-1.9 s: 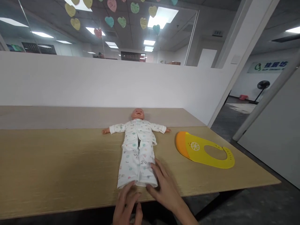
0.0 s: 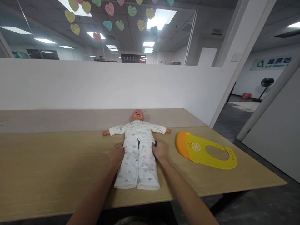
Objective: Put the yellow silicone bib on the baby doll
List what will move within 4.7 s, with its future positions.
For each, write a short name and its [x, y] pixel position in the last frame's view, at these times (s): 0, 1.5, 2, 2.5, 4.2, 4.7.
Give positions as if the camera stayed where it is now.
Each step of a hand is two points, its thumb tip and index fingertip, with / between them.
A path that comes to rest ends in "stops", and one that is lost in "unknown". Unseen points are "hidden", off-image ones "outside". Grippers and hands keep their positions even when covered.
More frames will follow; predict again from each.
yellow and orange silicone bib: [196, 147] [196, 147] [196, 147] [195, 145] [138, 126] [138, 126]
left hand: [121, 148]/[123, 147] [121, 147]/[120, 149] [122, 147]/[121, 148] [122, 147]/[122, 150] [128, 114]/[131, 117] [131, 116]/[131, 118]
right hand: [153, 143]/[153, 143] [161, 155]/[160, 152] [255, 171]/[255, 168] [202, 148]/[202, 145] [145, 107]/[150, 114] [144, 114]/[146, 117]

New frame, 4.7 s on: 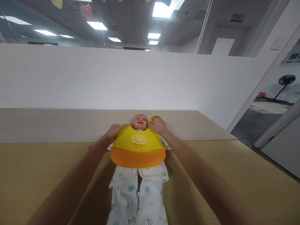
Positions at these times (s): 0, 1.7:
left hand: [130, 126]/[129, 128] [130, 125]/[134, 123]
right hand: [149, 122]/[151, 125] [142, 124]/[139, 126]

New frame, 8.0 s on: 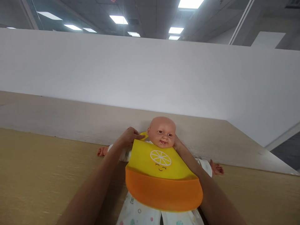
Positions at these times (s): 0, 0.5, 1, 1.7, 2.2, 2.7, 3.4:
yellow and orange silicone bib: [161, 164] [161, 163] [160, 164] [157, 162] [155, 159] [155, 157] [156, 155]
baby doll in white pajamas: hidden hidden [161, 215] [160, 210] [160, 200] stops
left hand: [147, 138]/[139, 141] [144, 135]/[143, 135] [147, 134]/[146, 132] [148, 131]/[149, 129] [144, 133]/[147, 136] [143, 134]/[146, 135] [117, 158]/[126, 150]

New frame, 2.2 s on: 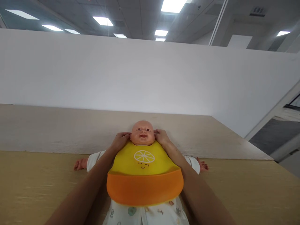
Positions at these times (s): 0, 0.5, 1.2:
left hand: [130, 136]/[134, 139] [129, 137]/[133, 138] [101, 167]/[111, 157]
right hand: [153, 137]/[151, 135] [154, 137]/[151, 136] [180, 172]/[173, 162]

